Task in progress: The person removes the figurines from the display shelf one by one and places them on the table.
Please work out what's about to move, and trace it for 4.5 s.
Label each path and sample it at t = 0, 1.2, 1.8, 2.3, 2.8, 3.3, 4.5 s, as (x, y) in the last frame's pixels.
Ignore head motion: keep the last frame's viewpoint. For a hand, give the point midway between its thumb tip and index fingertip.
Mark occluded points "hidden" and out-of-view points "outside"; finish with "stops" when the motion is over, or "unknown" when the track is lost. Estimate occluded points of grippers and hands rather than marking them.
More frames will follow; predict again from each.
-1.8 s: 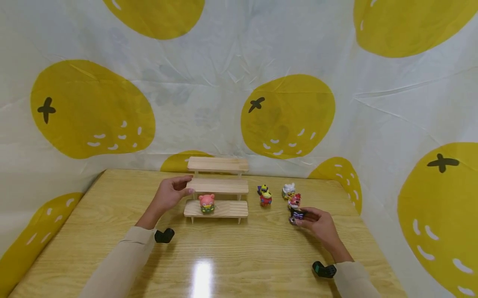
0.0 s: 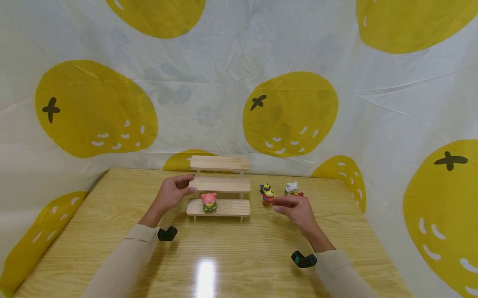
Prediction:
right hand: (277, 205) (245, 204) (235, 204) (226, 204) (216, 201) (210, 201) (219, 204)

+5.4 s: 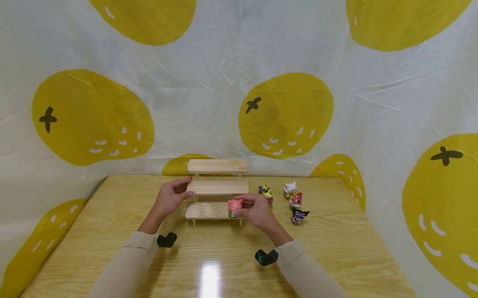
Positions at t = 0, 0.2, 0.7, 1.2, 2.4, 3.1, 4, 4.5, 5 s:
pink and green figurine: (235, 208) (238, 208) (245, 208) (251, 208) (262, 208) (265, 208) (268, 208) stops
right hand: (236, 207) (240, 207) (247, 207) (254, 207) (265, 208) (268, 208) (272, 208) stops

